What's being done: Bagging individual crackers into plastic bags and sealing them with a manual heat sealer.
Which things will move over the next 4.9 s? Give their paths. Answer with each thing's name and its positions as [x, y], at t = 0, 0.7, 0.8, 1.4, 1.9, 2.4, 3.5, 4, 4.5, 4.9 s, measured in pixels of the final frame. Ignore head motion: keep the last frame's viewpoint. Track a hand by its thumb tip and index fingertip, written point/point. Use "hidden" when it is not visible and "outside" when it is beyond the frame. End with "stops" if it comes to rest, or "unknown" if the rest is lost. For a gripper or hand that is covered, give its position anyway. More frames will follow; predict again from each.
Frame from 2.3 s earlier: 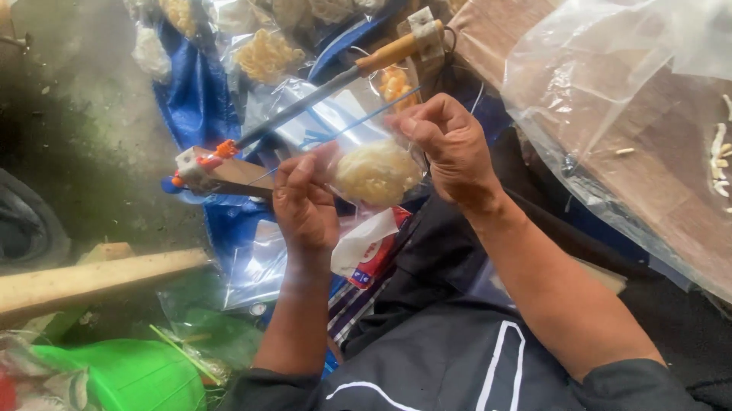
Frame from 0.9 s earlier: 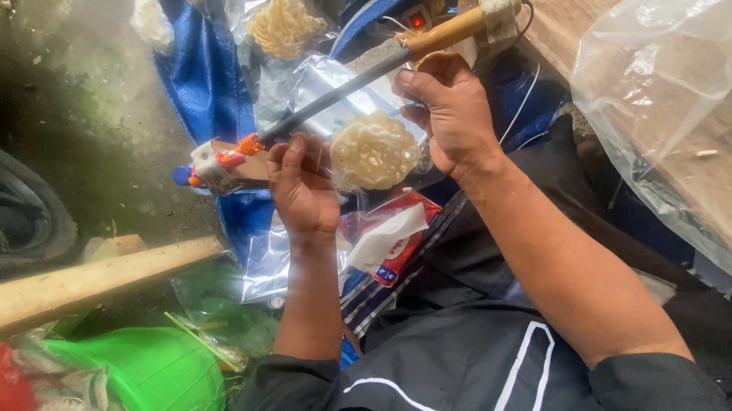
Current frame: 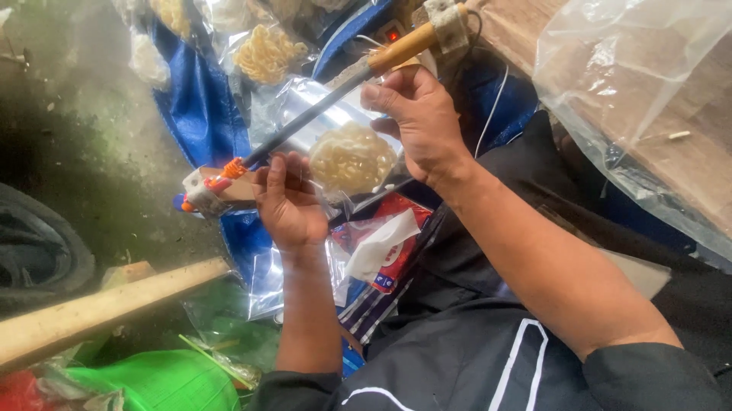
clear bag of pale crackers: [351, 158] [401, 35] hidden hidden hidden hidden hidden hidden hidden hidden
small clear plastic bag: hidden [583, 289] [583, 289] [594, 278] [608, 307] [635, 326] [597, 311] [656, 294] [628, 303] [629, 302]
left hand: [274, 169]/[268, 172] [361, 178]/[396, 99] [454, 129]/[470, 64] [577, 265]/[583, 257] [597, 310]/[604, 315] [629, 315]/[639, 309] [607, 316]/[590, 304] [616, 265]/[624, 256] [608, 268]/[629, 251] [596, 260]/[610, 255]
right hand: [373, 95]/[389, 89] [656, 263]/[649, 243] [668, 281]/[667, 263] [633, 296]/[625, 272] [668, 301]/[667, 282] outside outside outside outside outside

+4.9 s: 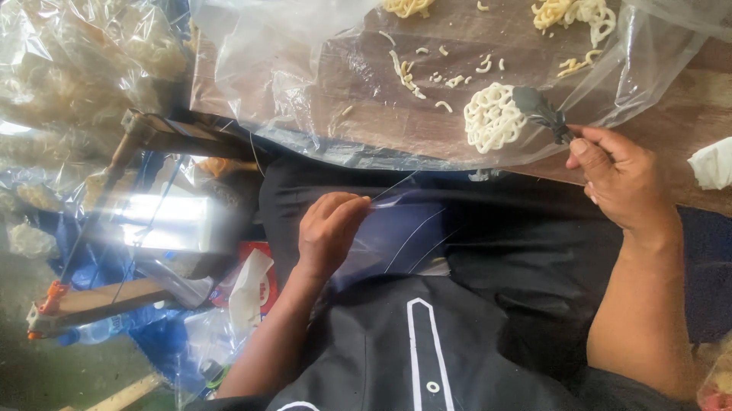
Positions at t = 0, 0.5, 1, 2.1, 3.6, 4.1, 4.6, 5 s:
metal tongs: [556, 123] [541, 138] [562, 140] [468, 220] hidden outside [618, 31] [597, 42]
small clear plastic bag: [398, 226] [403, 220] [410, 225] [417, 217] [381, 208] [385, 202] [401, 211] [391, 200]
small white lattice cracker: [495, 118] [487, 122] [493, 121] [408, 212] [362, 206] [368, 196] [385, 210] [377, 191]
large white lattice cracker: hidden hidden hidden hidden outside [533, 24] [527, 28] [520, 44]
left hand: [367, 209]/[366, 201] [378, 215]/[381, 203] [388, 204]/[392, 205] [388, 217]/[400, 191] [357, 216]/[370, 196] [357, 220]/[374, 183] [379, 243]/[391, 203] [375, 226]/[382, 186]
right hand: [576, 146]/[572, 133] [570, 159]/[566, 141] [598, 163]/[588, 140] [512, 247]/[497, 206] outside outside [640, 59]/[646, 22] [615, 66]/[622, 35]

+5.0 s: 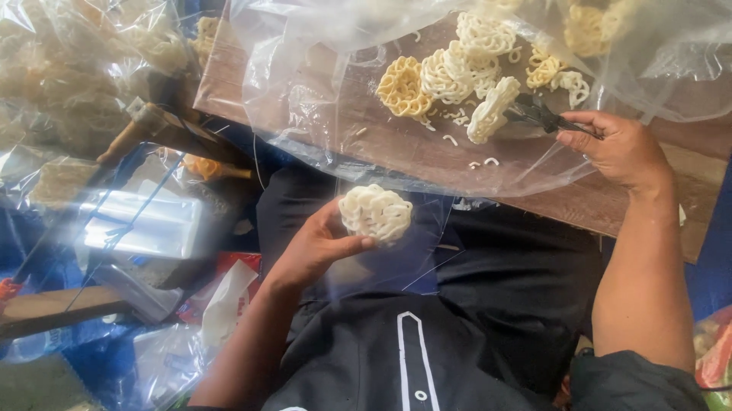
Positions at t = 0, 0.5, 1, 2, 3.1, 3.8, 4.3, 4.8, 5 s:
metal tongs: [551, 120] [604, 121] [549, 141] [530, 159] [514, 168] [497, 159] [480, 158] [479, 152] [522, 151]
small clear plastic bag: [387, 223] [413, 175] [414, 168] [398, 160] [401, 160] [387, 174] [393, 174] stops
small white lattice cracker: [375, 213] [411, 176] [411, 170] [387, 166] [387, 168] [383, 180] stops
large white lattice cracker: [493, 110] [506, 108] [462, 120] [435, 128] [437, 148] [436, 139] [418, 123] [450, 119] [488, 110]
left hand: [371, 246]/[378, 210] [396, 206]/[391, 163] [394, 195]/[389, 156] [384, 186]/[363, 136] [378, 176]/[379, 134] [374, 184]/[376, 156] [381, 188]/[377, 141] [381, 200]/[381, 149] [371, 201]/[371, 149]
right hand: [563, 140]/[567, 118] [611, 152]/[635, 103] [553, 165]/[581, 124] [539, 178]/[561, 140] [529, 187]/[529, 150] [516, 177]/[514, 167] [499, 165]/[492, 161] [501, 168]/[494, 156] [543, 172]/[535, 154]

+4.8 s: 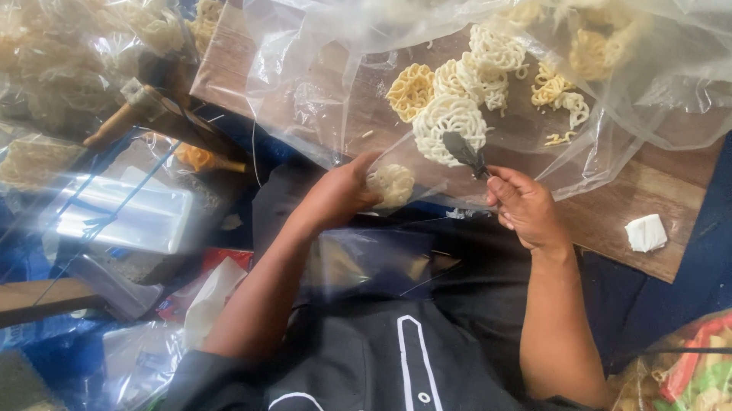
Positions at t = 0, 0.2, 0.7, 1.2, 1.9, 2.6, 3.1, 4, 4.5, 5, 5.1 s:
metal tongs: [475, 163] [517, 164] [538, 214] [496, 246] [553, 159] stops
small clear plastic bag: [398, 180] [398, 181] [412, 203] [425, 238] [403, 221] [374, 224] [271, 225] [204, 243] [147, 247] stops
small white lattice cracker: [391, 186] [388, 187] [404, 210] [407, 241] hidden hidden hidden hidden hidden hidden hidden
large white lattice cracker: [448, 130] [487, 124] [484, 183] [443, 235] [400, 221] [375, 228] [272, 233] [202, 252] [148, 253] stops
left hand: [382, 203]/[383, 153] [373, 203]/[375, 153] [381, 222]/[388, 167] [409, 244]/[417, 208] [387, 198]/[397, 172] [338, 189]/[345, 177] [228, 212]/[238, 200] [141, 232]/[164, 223] [78, 278]/[84, 277] [96, 284]/[85, 279] [98, 281]/[88, 275]
right hand: [495, 179]/[488, 168] [536, 185]/[528, 167] [564, 240]/[561, 206] [537, 260]/[514, 229] [562, 189]/[574, 160] [401, 192]/[406, 183] [322, 200]/[316, 172] [255, 224]/[241, 194] [148, 203]/[169, 201] [154, 206]/[135, 204] [155, 205]/[144, 204]

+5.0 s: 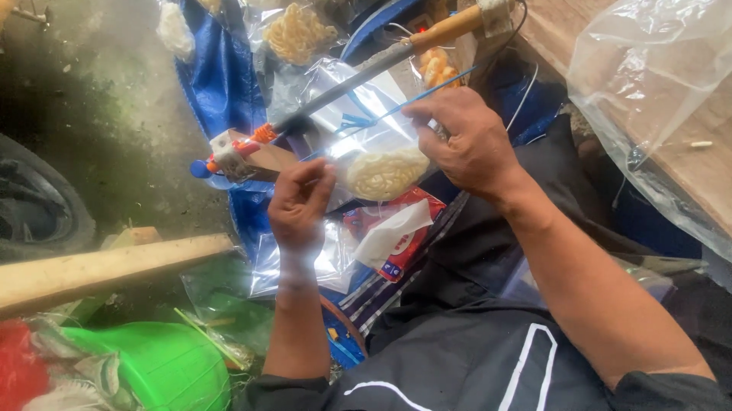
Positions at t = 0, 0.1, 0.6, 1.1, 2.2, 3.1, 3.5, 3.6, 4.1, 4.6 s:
small clear plastic bag: [383, 166] [386, 163] [380, 154] [377, 148] [455, 189] [612, 227] hidden hidden hidden hidden
large white lattice cracker: [387, 174] [389, 169] [381, 160] [379, 153] [459, 193] [615, 228] hidden hidden hidden hidden
small clear plastic bag: hidden hidden hidden hidden hidden [629, 343] [629, 343] [629, 343] [644, 327] [694, 357]
left hand: [333, 175]/[327, 166] [333, 171]/[329, 161] [307, 154]/[295, 147] [301, 147]/[288, 148] [372, 209]/[363, 174] [520, 193]/[533, 184] [622, 282]/[634, 261] [637, 295]/[657, 267] [644, 314]/[663, 301] [667, 323]/[653, 310]
right hand: [419, 123]/[406, 113] [419, 122]/[410, 115] [408, 90]/[421, 80] [408, 82]/[422, 78] [493, 121]/[522, 111] outside outside outside [676, 329]/[670, 315] outside

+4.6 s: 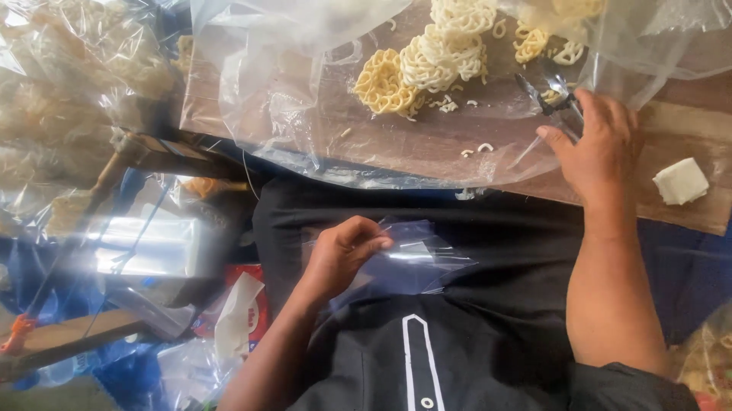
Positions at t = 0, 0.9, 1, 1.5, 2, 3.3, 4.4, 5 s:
metal tongs: [560, 103] [536, 82] [536, 87] [550, 94] [528, 97] [486, 233] [495, 113] [539, 218]
small clear plastic bag: [412, 257] [384, 245] [387, 243] [393, 246] [388, 239] [425, 251] [422, 267] [415, 240]
white lattice cracker: [457, 54] [457, 32] [458, 43] [469, 51] [477, 62] [428, 249] [411, 276] [406, 246]
white lattice cracker: [428, 64] [428, 64] [428, 64] [428, 64] [428, 64] [428, 64] [460, 74] [468, 198]
white lattice cracker: [464, 14] [453, 7] [451, 13] [480, 70] stops
left hand: [389, 246]/[385, 242] [365, 241]/[362, 239] [365, 240]/[362, 238] [370, 244]/[365, 241] [366, 234]/[361, 225] [405, 256]/[411, 233] [387, 295]/[390, 276] [374, 258]/[380, 239]
right hand: [544, 127]/[574, 94] [542, 108]/[559, 67] [540, 111]/[558, 73] [550, 117]/[569, 75] [543, 104]/[548, 75] [533, 258]/[508, 217] [507, 138]/[518, 107] [586, 243]/[562, 202]

